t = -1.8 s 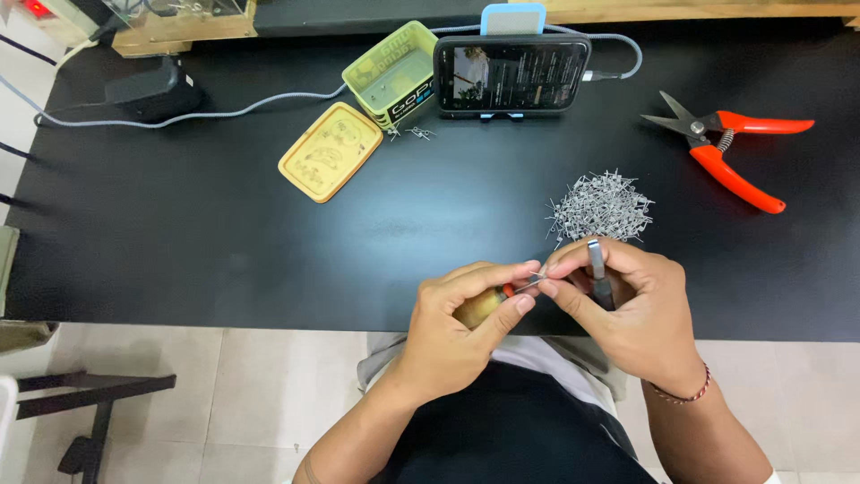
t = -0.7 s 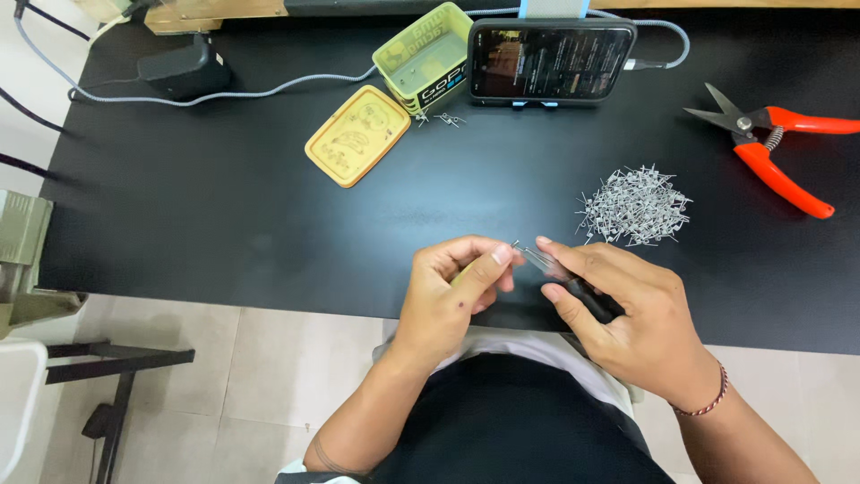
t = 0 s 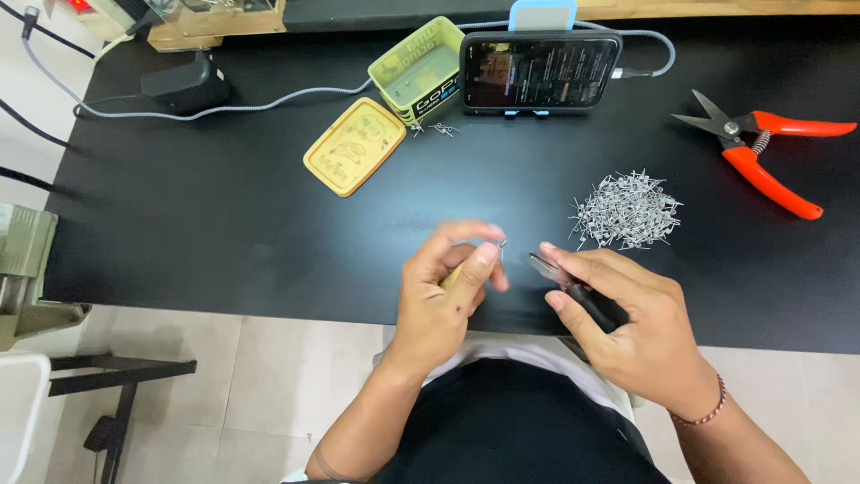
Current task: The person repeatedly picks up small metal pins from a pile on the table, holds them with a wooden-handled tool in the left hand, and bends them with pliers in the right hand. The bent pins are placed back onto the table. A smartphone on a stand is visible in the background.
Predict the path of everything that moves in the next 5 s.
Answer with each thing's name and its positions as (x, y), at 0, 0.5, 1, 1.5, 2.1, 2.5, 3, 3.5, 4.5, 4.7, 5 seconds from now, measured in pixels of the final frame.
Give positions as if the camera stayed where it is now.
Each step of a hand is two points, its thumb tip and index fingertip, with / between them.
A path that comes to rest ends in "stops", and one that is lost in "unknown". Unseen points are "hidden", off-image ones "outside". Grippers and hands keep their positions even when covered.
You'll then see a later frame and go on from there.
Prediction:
wooden-handled tool: (456, 277) (457, 279) (467, 270) (470, 266) (477, 278) (471, 277) (467, 284) (468, 290) (465, 280) (459, 275) (454, 275)
small metal pin: (501, 243) (504, 245) (511, 237) (509, 238) (519, 243) (517, 249) (515, 257) (519, 259) (513, 249) (508, 245) (502, 242)
left hand: (490, 250)/(500, 240) (496, 264)/(503, 245) (500, 246)/(508, 221) (495, 242)/(501, 228) (507, 253)/(509, 246) (516, 270)/(501, 235) (506, 271)/(511, 253) (517, 267)/(517, 255) (509, 252)/(513, 248) (497, 247)/(504, 242) (494, 249)/(487, 229)
right hand: (552, 295)/(545, 250) (535, 288)/(531, 251) (540, 285)/(532, 245) (543, 293)/(534, 250) (551, 293)/(544, 256) (553, 294)/(543, 262) (551, 298)/(540, 268) (553, 297)/(540, 275) (560, 279)/(549, 260) (563, 284)/(565, 257) (568, 281)/(569, 259)

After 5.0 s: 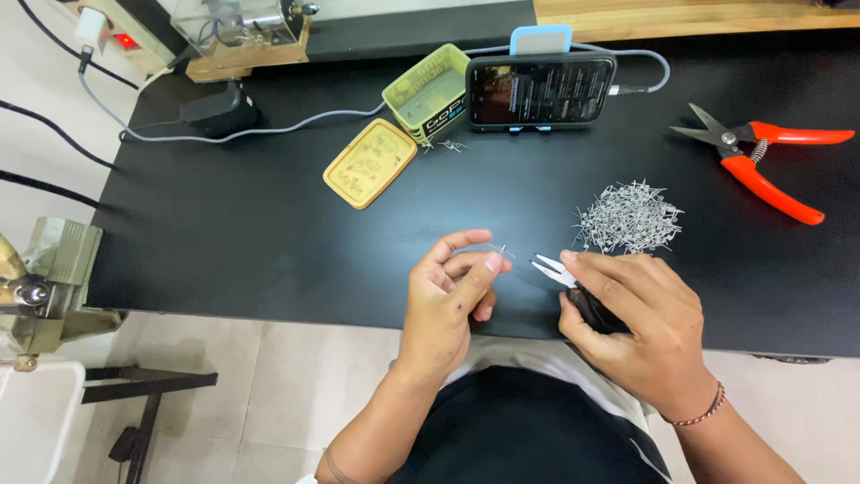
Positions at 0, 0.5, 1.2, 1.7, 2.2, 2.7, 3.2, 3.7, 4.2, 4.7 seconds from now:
black-handled pliers: (578, 289) (563, 288) (644, 258) (611, 265) (635, 270) (598, 284) (573, 289) (565, 291) (581, 294) (563, 285)
wooden-handled tool: (460, 281) (467, 285) (431, 237) (470, 276) (493, 320) (484, 285) (463, 288) stops
small metal pin: (504, 250) (511, 258) (445, 173) hidden hidden hidden hidden hidden hidden hidden
small metal pin: hidden hidden hidden hidden (566, 277) (535, 262) (512, 258) (515, 260) (509, 260) (498, 248)
left hand: (496, 256)/(490, 238) (503, 266)/(508, 259) (449, 221)/(424, 161) (502, 267)/(503, 232) (543, 305)/(552, 277) (521, 273)/(536, 255) (500, 264)/(508, 255) (505, 265)/(518, 282) (496, 263)/(501, 251) (497, 268)/(502, 246)
right hand: (566, 285)/(564, 263) (562, 281)/(546, 261) (635, 270)/(638, 252) (595, 251)/(589, 251) (565, 289)/(582, 280) (557, 308)/(577, 267) (547, 293)/(539, 259) (546, 300)/(537, 263) (558, 302)/(552, 262) (539, 289)/(534, 256)

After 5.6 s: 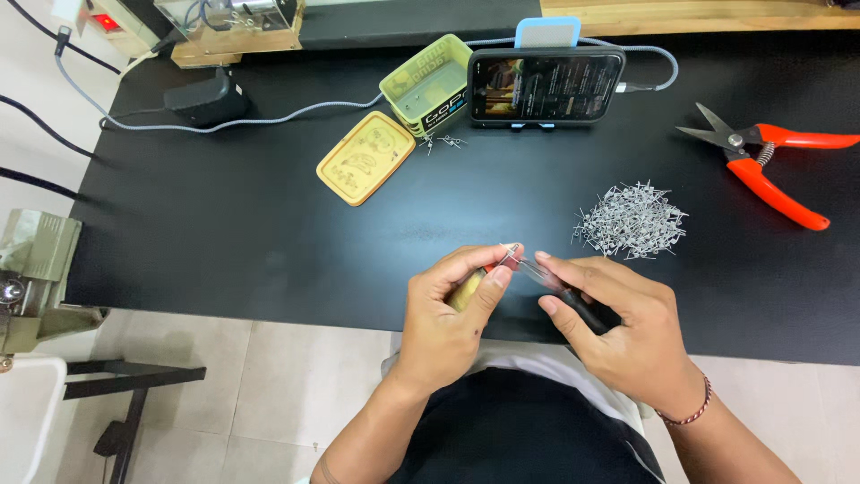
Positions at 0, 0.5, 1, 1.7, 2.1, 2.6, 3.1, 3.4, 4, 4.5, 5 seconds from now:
black-handled pliers: (567, 292) (571, 291) (577, 295) (583, 298) (585, 294) (588, 297) (598, 304) (615, 349) (603, 386) (635, 367) (653, 267)
wooden-handled tool: (466, 289) (474, 280) (470, 287) (483, 290) (490, 290) (487, 294) (474, 291) (483, 326) (498, 363) (478, 329) (449, 259)
small metal pin: (512, 253) (513, 244) (519, 256) (527, 261) (532, 258) (532, 264) (522, 266) (526, 333) (527, 396) (531, 340) hidden
left hand: (505, 274)/(513, 255) (501, 253)/(506, 242) (501, 270)/(513, 257) (518, 279)/(523, 260) (524, 271)/(526, 257) (530, 277)/(527, 250) (508, 272)/(517, 268) (520, 335)/(517, 305) (531, 395)/(536, 364) (528, 338)/(522, 328) (474, 247)/(451, 194)
right hand: (545, 300)/(541, 261) (552, 302)/(544, 263) (558, 304)/(551, 269) (566, 305)/(560, 275) (567, 302)/(563, 271) (569, 304)/(566, 273) (577, 312)/(571, 275) (585, 343)/(583, 310) (589, 381)/(581, 357) (610, 358)/(608, 333) (638, 265)/(642, 264)

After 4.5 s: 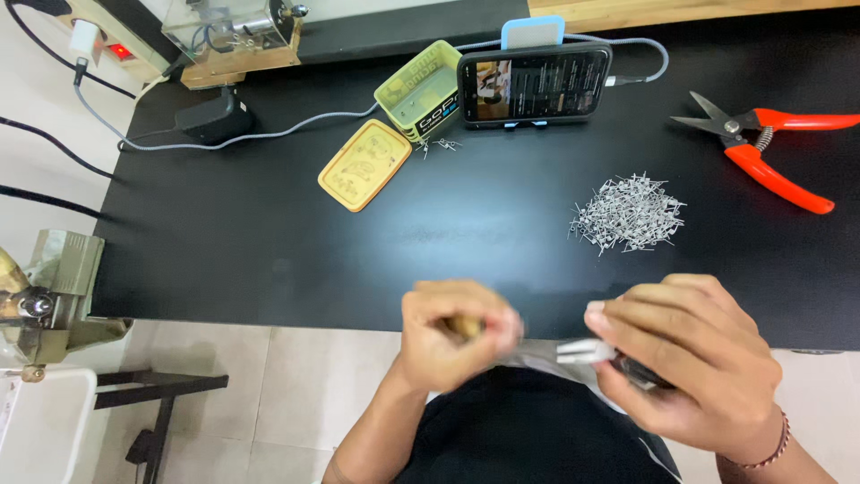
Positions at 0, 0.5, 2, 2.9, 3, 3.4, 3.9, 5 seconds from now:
black-handled pliers: (618, 359) (646, 260) (583, 280) (555, 291) (556, 291) (556, 296) (572, 296) (555, 287)
wooden-handled tool: (465, 327) (441, 261) (469, 286) (455, 291) (455, 291) (457, 290) (452, 287) (461, 280)
small metal pin: hidden hidden (519, 262) (501, 261) (502, 263) (504, 265) (500, 263) (500, 243)
left hand: (514, 334)/(508, 325) (465, 248)/(440, 198) (504, 269)/(521, 253) (490, 272)/(498, 265) (492, 273)/(500, 266) (496, 271)/(501, 290) (489, 264)/(483, 253) (491, 259)/(492, 240)
right hand: (595, 351)/(591, 326) (631, 259)/(634, 257) (561, 302)/(562, 269) (532, 301)/(525, 266) (532, 302)/(525, 266) (534, 306)/(524, 269) (549, 304)/(538, 263) (535, 297)/(528, 264)

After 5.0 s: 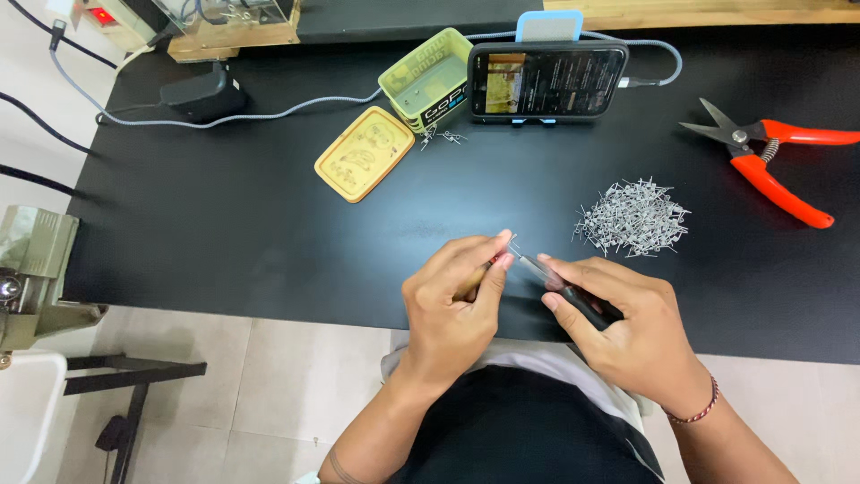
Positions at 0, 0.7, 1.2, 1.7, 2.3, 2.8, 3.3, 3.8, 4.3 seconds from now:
black-handled pliers: (567, 289) (574, 293) (577, 295) (578, 291) (582, 296) (596, 301) (583, 303) (657, 272) (626, 281)
wooden-handled tool: (473, 278) (468, 282) (472, 284) (484, 286) (477, 292) (470, 288) (475, 293) (448, 248) (456, 262)
small metal pin: (513, 242) (518, 252) (521, 258) (527, 253) (528, 260) (517, 260) (524, 268) (449, 155) hidden
left hand: (504, 258)/(508, 238) (500, 263)/(513, 253) (508, 268)/(517, 260) (518, 268)/(519, 248) (514, 268)/(522, 260) (505, 268)/(512, 261) (514, 272)/(518, 270) (474, 230)/(438, 165) (487, 251)/(473, 212)
right hand: (546, 299)/(540, 264) (553, 298)/(547, 269) (557, 302)/(552, 272) (561, 299)/(553, 274) (562, 304)/(555, 273) (572, 310)/(565, 270) (560, 314)/(554, 276) (638, 262)/(647, 270) (608, 275)/(605, 273)

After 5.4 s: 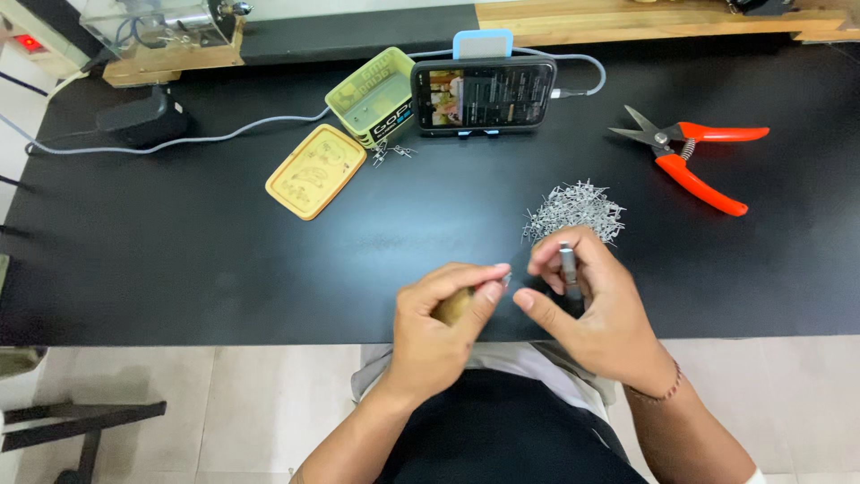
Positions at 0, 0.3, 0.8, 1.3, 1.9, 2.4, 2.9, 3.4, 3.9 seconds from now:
black-handled pliers: (572, 282) (533, 288) (522, 295) (517, 292) (521, 292) (518, 292) (523, 293) (529, 294) (532, 296)
wooden-handled tool: (456, 305) (420, 296) (421, 299) (424, 293) (418, 295) (422, 296) (425, 297) (433, 283) (430, 294)
small metal pin: (507, 278) (463, 267) (466, 271) (465, 262) (452, 254) (462, 258) (469, 259) (470, 252) (475, 264)
left hand: (497, 288)/(505, 273) (456, 276)/(460, 259) (456, 279)/(466, 265) (457, 266)/(452, 275) (455, 280)/(456, 256) (461, 278)/(467, 259) (463, 274)/(467, 253) (460, 263)/(453, 249) (460, 279)/(472, 265)
right hand: (519, 291)/(538, 264) (516, 300)/(502, 259) (499, 306)/(488, 268) (499, 304)/(489, 267) (495, 298)/(490, 263) (503, 303)/(479, 297) (500, 303)/(494, 265) (510, 307)/(500, 269) (514, 305)/(507, 273)

